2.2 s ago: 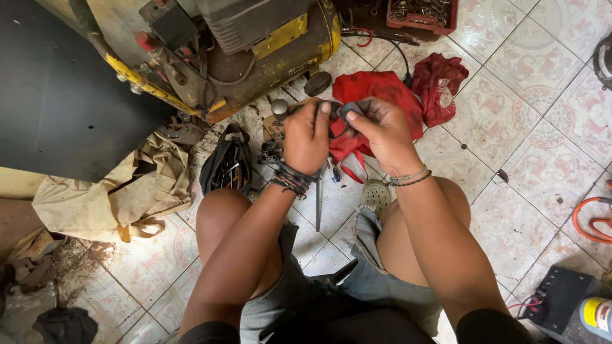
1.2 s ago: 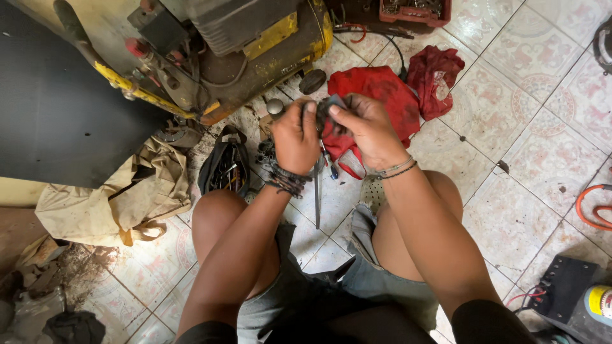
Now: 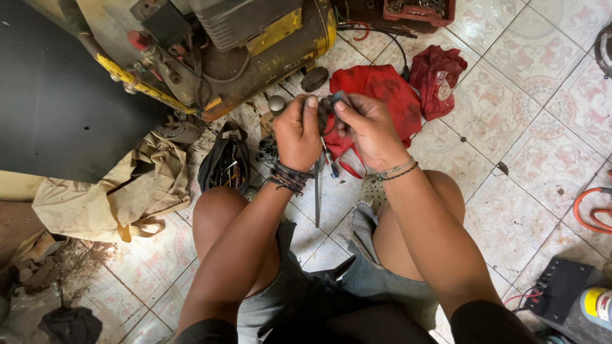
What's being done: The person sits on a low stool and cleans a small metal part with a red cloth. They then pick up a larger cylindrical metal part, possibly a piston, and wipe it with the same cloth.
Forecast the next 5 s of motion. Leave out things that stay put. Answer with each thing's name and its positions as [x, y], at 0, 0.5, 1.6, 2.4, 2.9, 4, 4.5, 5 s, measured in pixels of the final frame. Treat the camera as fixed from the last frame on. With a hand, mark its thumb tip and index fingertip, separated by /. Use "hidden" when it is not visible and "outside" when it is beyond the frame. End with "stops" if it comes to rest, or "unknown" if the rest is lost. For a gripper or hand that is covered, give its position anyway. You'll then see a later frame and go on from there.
thin metal piston ring: [323, 114] [328, 116] [318, 114] [335, 121] [337, 124] [341, 127] stops
small piece of grey sandpaper: [339, 100] [344, 100] [340, 106] [344, 102] [346, 103] [345, 114] [347, 115] [353, 114]
left hand: [309, 102]/[320, 120] [314, 103]/[325, 118] [300, 104]/[314, 116] [326, 113]/[333, 127] [326, 113]/[331, 131] [330, 116]/[328, 135] [332, 116]/[331, 138] [339, 116]/[334, 137]
right hand: [335, 108]/[339, 113] [342, 108]/[345, 116] [335, 117]/[336, 119] [344, 113]/[347, 126] [342, 112]/[342, 125] [341, 122]/[346, 135] [344, 123]/[348, 135] [351, 121]/[350, 135]

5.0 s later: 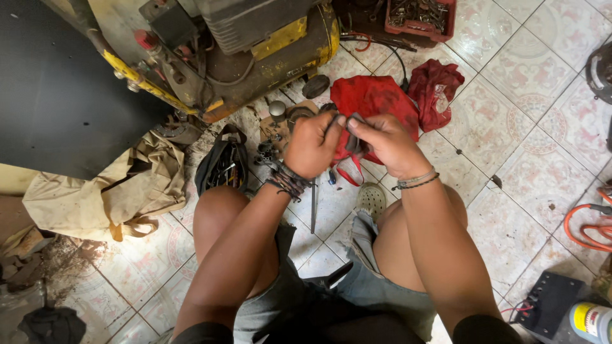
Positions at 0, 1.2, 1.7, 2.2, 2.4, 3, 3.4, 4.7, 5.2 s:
thin metal piston ring: [344, 137] [335, 136] [333, 133] [334, 132] [334, 132] [330, 133] [329, 134] [330, 125] [314, 118]
small piece of grey sandpaper: [356, 121] [347, 126] [346, 122] [346, 119] [343, 119] [343, 123] [339, 119] [336, 114] [344, 114]
left hand: [343, 123]/[336, 143] [323, 117]/[323, 129] [320, 112]/[322, 126] [323, 115]/[323, 130] [325, 120]/[324, 134] [320, 113]/[321, 126] [319, 117]/[322, 128] [321, 111]/[317, 128] [294, 101]/[308, 114]
right hand: [353, 129]/[351, 143] [341, 133]/[344, 136] [339, 130]/[340, 131] [343, 127]/[344, 131] [339, 128]/[340, 132] [340, 132]/[338, 130] [339, 127]/[338, 131] [337, 122]/[338, 127] [345, 122]/[345, 112]

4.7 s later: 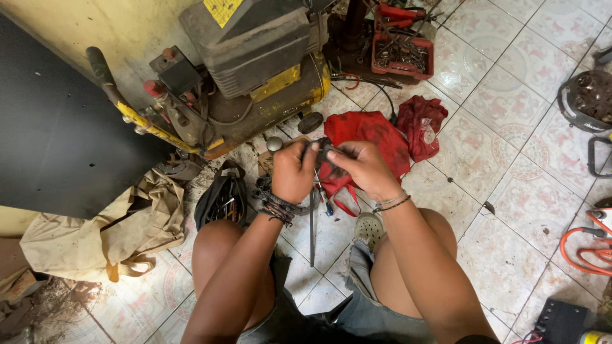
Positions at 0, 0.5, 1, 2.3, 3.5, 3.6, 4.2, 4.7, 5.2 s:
thin metal piston ring: [324, 161] [309, 156] [325, 159] [327, 167] [321, 168] [327, 169] [323, 167] [313, 163] [327, 170]
left hand: [315, 150]/[312, 165] [291, 141]/[303, 152] [316, 148]/[318, 163] [319, 158]/[317, 170] [308, 154]/[313, 169] [322, 163]/[319, 174] [314, 156]/[317, 161] [297, 151]/[308, 160] [315, 160]/[322, 169]
right hand: [332, 158]/[332, 162] [338, 159]/[338, 149] [333, 148]/[332, 152] [333, 159]/[335, 163] [328, 165]/[329, 166] [330, 159]/[332, 165] [331, 167]/[332, 166] [336, 160]/[334, 155] [335, 166]/[336, 167]

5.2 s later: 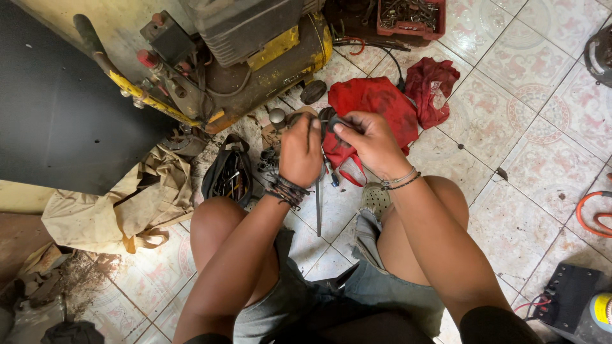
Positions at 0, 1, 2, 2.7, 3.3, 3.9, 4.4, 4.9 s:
thin metal piston ring: [327, 137] [329, 132] [326, 134] [327, 137] [323, 131] [310, 125] [325, 129] [326, 136]
small piece of grey sandpaper: [338, 123] [340, 125] [353, 114] [338, 114] [335, 118] [340, 113] [333, 116] [337, 122]
left hand: [314, 126]/[323, 135] [318, 119]/[315, 129] [319, 122]/[319, 132] [317, 125]/[322, 137] [312, 121]/[317, 134] [294, 113]/[307, 127] [316, 119]/[323, 137] [314, 119]/[322, 129]
right hand: [336, 132]/[337, 133] [336, 135]/[336, 135] [351, 125]/[352, 131] [340, 125]/[343, 132] [338, 127]/[338, 125] [342, 120]/[347, 115] [333, 123]/[335, 129] [334, 130]/[339, 134]

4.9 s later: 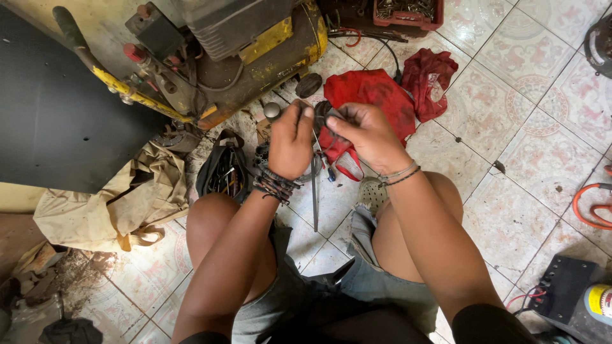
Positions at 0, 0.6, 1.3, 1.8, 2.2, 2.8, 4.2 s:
thin metal piston ring: [319, 131] [333, 122] [330, 133] [332, 139] [322, 122] [329, 130] [316, 117]
small piece of grey sandpaper: [331, 117] [346, 104] [344, 120] [344, 130] [346, 109] [340, 114] [330, 105]
left hand: [306, 114]/[315, 124] [307, 117]/[315, 130] [318, 126]/[317, 125] [320, 128]/[320, 133] [308, 116]/[307, 115] [322, 123]/[326, 134] [299, 108]/[307, 117]
right hand: [327, 125]/[333, 129] [343, 112]/[349, 118] [341, 127]/[351, 138] [341, 137]/[350, 144] [339, 115]/[343, 128] [335, 122]/[338, 130] [325, 110]/[326, 114]

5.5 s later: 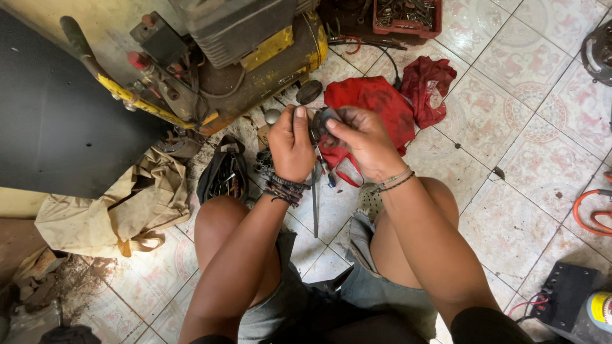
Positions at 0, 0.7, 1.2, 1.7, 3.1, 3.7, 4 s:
thin metal piston ring: [315, 125] [325, 130] [328, 132] [311, 125] [318, 128] stops
small piece of grey sandpaper: [329, 118] [331, 109] [331, 112] [343, 116] [327, 110] [328, 110] [331, 117]
left hand: [297, 114]/[309, 131] [311, 119]/[318, 137] [320, 121]/[321, 140] [295, 114]/[306, 133] [300, 117]/[312, 132] [299, 112]/[310, 126] [307, 116]/[313, 133]
right hand: [326, 125]/[329, 127] [332, 119]/[335, 127] [332, 121]/[334, 132] [340, 125]/[338, 127] [326, 121]/[325, 128] stops

